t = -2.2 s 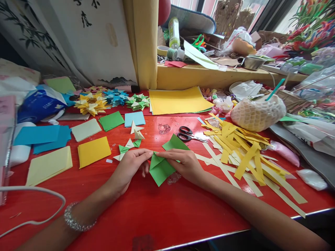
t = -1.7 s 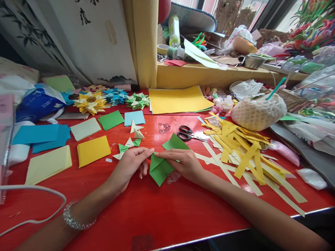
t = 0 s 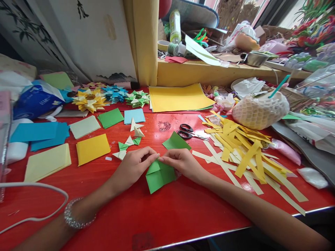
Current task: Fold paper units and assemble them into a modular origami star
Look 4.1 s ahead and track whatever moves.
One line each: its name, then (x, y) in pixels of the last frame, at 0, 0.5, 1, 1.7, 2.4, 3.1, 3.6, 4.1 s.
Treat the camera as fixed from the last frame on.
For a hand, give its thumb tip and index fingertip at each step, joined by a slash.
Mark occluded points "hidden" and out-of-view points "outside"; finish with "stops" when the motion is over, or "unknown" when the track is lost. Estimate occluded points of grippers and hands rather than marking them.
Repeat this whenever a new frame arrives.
green origami paper: (159, 174) (156, 155) (165, 153) (163, 159) (161, 162) (161, 158) (160, 140) (163, 147)
left hand: (159, 155)/(158, 163) (145, 142)/(144, 141) (162, 159)/(160, 155) (156, 151)/(158, 157) (154, 149)/(158, 158) (152, 148)/(151, 158) (150, 144)/(151, 148) (163, 160)/(160, 164)
right hand: (161, 158)/(165, 166) (164, 151)/(162, 146) (168, 147)/(166, 148) (168, 150)/(159, 149) (169, 155)/(157, 153) (165, 158)/(161, 161) (163, 153)/(162, 160) (164, 152)/(166, 160)

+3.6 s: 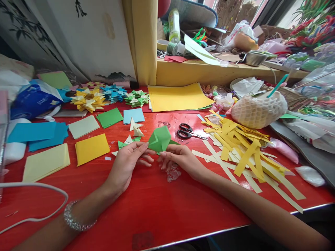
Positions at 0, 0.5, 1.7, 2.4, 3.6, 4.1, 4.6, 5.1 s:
green origami paper: (159, 140) (163, 146) (160, 148) (161, 150) (162, 156) (163, 159) (160, 152) (160, 150)
left hand: (149, 144)/(151, 148) (163, 159)/(159, 164) (157, 150)/(153, 159) (158, 152)/(157, 157) (154, 150)/(157, 144) (153, 153)/(160, 151) (153, 148)/(155, 144) (154, 150)/(156, 145)
right hand: (163, 153)/(161, 160) (164, 152)/(165, 159) (162, 154)/(162, 161) (163, 153)/(165, 167) (167, 148)/(160, 145) (167, 148)/(163, 149) (166, 148)/(160, 146) (167, 149)/(159, 144)

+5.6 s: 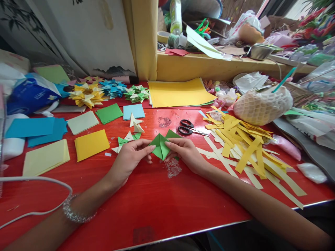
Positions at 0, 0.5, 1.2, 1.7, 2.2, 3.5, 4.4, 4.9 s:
left hand: (156, 146)/(158, 144) (154, 146)/(156, 148) (154, 147)/(150, 136) (157, 150)/(161, 148) (157, 151)/(157, 150) (153, 163)/(167, 158) (157, 151)/(158, 152) (156, 151)/(156, 153)
right hand: (167, 144)/(158, 144) (169, 147)/(166, 148) (163, 153)/(161, 152) (162, 151)/(160, 158) (166, 146)/(166, 150) (165, 150)/(157, 148) (163, 151)/(163, 150) (165, 150)/(166, 152)

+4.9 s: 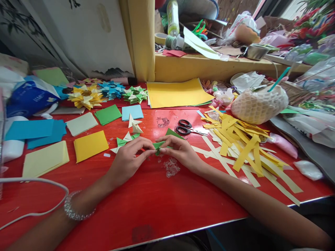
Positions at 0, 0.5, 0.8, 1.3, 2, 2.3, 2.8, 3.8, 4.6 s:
left hand: (154, 151)/(154, 153) (154, 150)/(153, 152) (157, 150)/(153, 147) (156, 150)/(157, 149) (159, 151)/(155, 153) (157, 149)/(153, 155) (156, 147)/(153, 157) (154, 146)/(154, 142) (156, 148)/(158, 143)
right hand: (162, 150)/(164, 152) (163, 148)/(164, 152) (162, 149)/(164, 152) (164, 148)/(165, 141) (163, 147)/(165, 155) (159, 153)/(161, 157) (159, 158)/(159, 161) (160, 151)/(161, 148) (164, 146)/(167, 156)

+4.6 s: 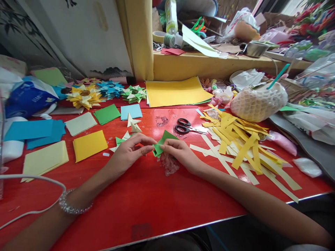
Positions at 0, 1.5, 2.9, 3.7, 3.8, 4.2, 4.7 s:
green origami paper: (158, 149) (158, 149) (158, 151) (154, 145) (153, 145) (155, 147) (152, 154)
left hand: (154, 147)/(156, 142) (155, 152)/(156, 155) (157, 150)/(155, 155) (155, 148)/(150, 153) (155, 148)/(150, 153) (156, 149)/(152, 155) (151, 143)/(149, 149)
right hand: (162, 145)/(165, 155) (161, 149)/(156, 146) (162, 148)/(158, 151) (159, 146)/(156, 153) (159, 147)/(155, 153) (159, 149)/(159, 155) (160, 148)/(161, 156)

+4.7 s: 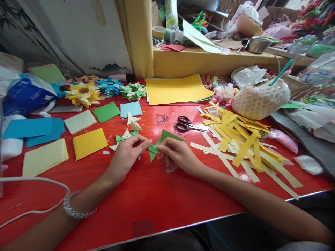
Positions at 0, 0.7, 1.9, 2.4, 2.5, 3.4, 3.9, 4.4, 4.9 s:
green origami paper: (153, 152) (158, 145) (153, 148) (154, 151) (155, 146) (152, 141) (154, 148) (157, 146) (157, 149)
left hand: (151, 141)/(149, 147) (159, 152)/(156, 153) (151, 141)/(149, 147) (154, 143)/(156, 142) (156, 146)/(156, 138) (152, 142)/(152, 140) (155, 145)/(157, 146) (154, 146)/(156, 142) (157, 150)/(157, 144)
right hand: (161, 146)/(162, 153) (163, 141)/(162, 145) (158, 151)/(155, 152) (158, 150)/(156, 162) (160, 148)/(157, 160) (161, 143)/(158, 150) (158, 153)/(158, 151) (162, 144)/(162, 148) (162, 146)/(160, 150)

